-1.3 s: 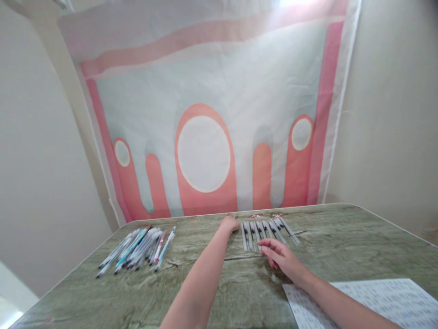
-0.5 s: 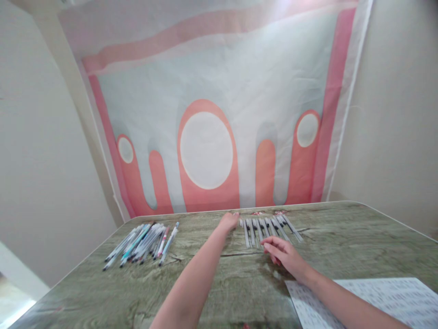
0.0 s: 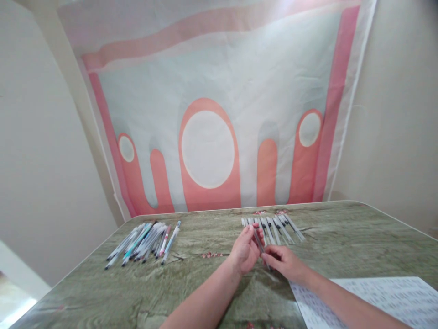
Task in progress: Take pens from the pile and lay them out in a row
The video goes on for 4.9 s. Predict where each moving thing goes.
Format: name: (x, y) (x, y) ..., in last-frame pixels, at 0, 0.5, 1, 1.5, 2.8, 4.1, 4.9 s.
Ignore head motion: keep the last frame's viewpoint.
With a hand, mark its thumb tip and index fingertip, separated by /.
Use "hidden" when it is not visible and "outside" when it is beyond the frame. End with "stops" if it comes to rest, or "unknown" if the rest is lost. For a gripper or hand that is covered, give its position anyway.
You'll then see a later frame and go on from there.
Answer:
clear pen with black ink: (259, 244) (255, 238) (254, 238) (255, 239) (255, 235) (252, 234) (249, 235)
left hand: (252, 227)/(256, 226) (245, 224)/(247, 226) (245, 224)/(247, 229) (241, 223)/(243, 227) (243, 225)/(244, 225) (243, 229)/(244, 226) (240, 228)/(239, 231)
right hand: (264, 256)/(267, 264) (264, 256)/(271, 266) (263, 256)/(271, 265) (263, 254)/(269, 263) (265, 252)/(271, 262) (269, 244)/(269, 258) (267, 247)/(267, 253)

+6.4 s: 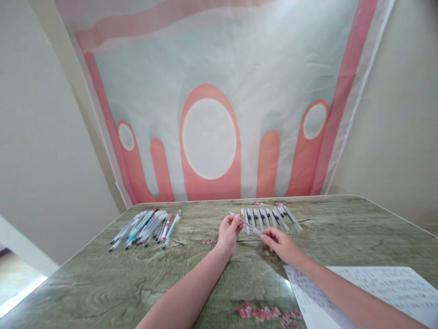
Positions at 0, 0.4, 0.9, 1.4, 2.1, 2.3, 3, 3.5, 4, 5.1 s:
clear pen with black ink: (246, 224) (246, 224) (247, 224) (246, 226) (246, 231) (242, 227) (237, 223) (241, 221) stops
left hand: (238, 217)/(238, 221) (238, 217)/(237, 220) (237, 217)/(237, 220) (207, 209)/(209, 212) (241, 221)/(241, 222) (238, 218)/(237, 218) (239, 215)/(238, 217) (239, 214)/(238, 211) (244, 225)/(241, 215) (265, 237)/(269, 234)

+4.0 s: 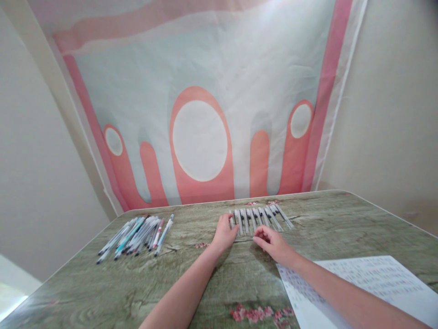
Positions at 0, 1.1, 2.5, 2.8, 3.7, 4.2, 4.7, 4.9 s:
white pen with dark tip: (164, 234) (164, 234) (164, 234) (164, 234) (166, 233) (196, 230) (255, 261) (254, 264)
left hand: (237, 227)/(234, 217) (257, 238)/(261, 235) (238, 217)/(238, 218) (236, 214)/(237, 214) (172, 228)/(168, 226) (204, 217)/(202, 221) (261, 237)/(265, 244) (258, 237)/(264, 246)
right hand: (256, 239)/(256, 239) (258, 235)/(259, 237) (260, 231)/(257, 237) (260, 230)/(258, 237) (259, 235)/(258, 241) (260, 232)/(258, 240) (262, 228)/(261, 239) (260, 232)/(261, 242)

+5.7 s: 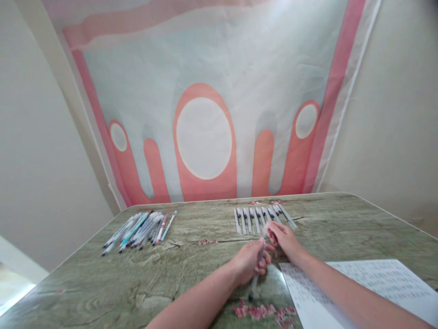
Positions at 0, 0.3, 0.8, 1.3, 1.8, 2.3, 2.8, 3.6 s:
white pen with dark tip: (259, 265) (252, 263) (226, 240) (222, 233) (219, 228) (221, 240) stops
handwritten sheet of paper: (360, 295) (360, 295) (360, 295) (360, 295) (360, 295) (360, 295) (360, 295) (384, 276)
left hand: (263, 237)/(273, 249) (261, 237)/(260, 240) (242, 223)/(241, 218) (233, 214)/(232, 214) (226, 210)/(229, 217) (227, 223)/(231, 223) (223, 221)/(227, 220) (224, 221)/(227, 219)
right hand: (268, 224)/(269, 235) (266, 229)/(267, 240) (263, 231)/(260, 240) (263, 232)/(260, 241) (267, 226)/(264, 232) (266, 201)/(266, 204) (234, 226)/(235, 227) (335, 252)/(332, 235)

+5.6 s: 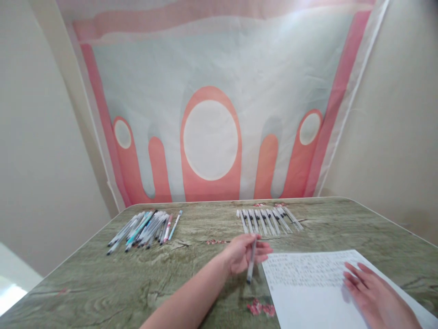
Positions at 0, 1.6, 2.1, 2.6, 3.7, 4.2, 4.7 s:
white pen with dark tip: (252, 260) hidden (264, 274) (264, 271) (234, 239) stops
handwritten sheet of paper: (335, 292) hidden (323, 273) (323, 278) (309, 274) stops
right hand: (358, 273)/(356, 268) (167, 149)/(172, 146) (248, 147)/(250, 145) (266, 162)/(270, 159) (234, 215)/(234, 219) (237, 207)/(237, 212) (236, 214)/(237, 216)

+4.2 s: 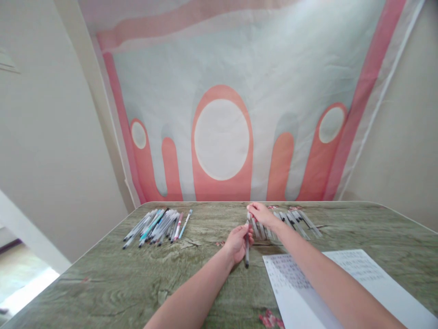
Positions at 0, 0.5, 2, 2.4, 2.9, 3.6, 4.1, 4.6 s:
white pen with dark tip: (248, 241) (246, 241) (249, 225) (253, 214) stops
left hand: (248, 224)/(250, 227) (245, 223)/(247, 224) (247, 223)/(250, 225) (253, 227)/(251, 230) (252, 227)/(252, 233) (253, 227)/(253, 233) (255, 228)/(259, 232) (253, 228)/(254, 230)
right hand: (248, 208)/(248, 214) (247, 215)/(248, 218) (250, 205)/(250, 209) (258, 198)/(257, 201) (256, 200)/(256, 203) (257, 201)/(255, 202) stops

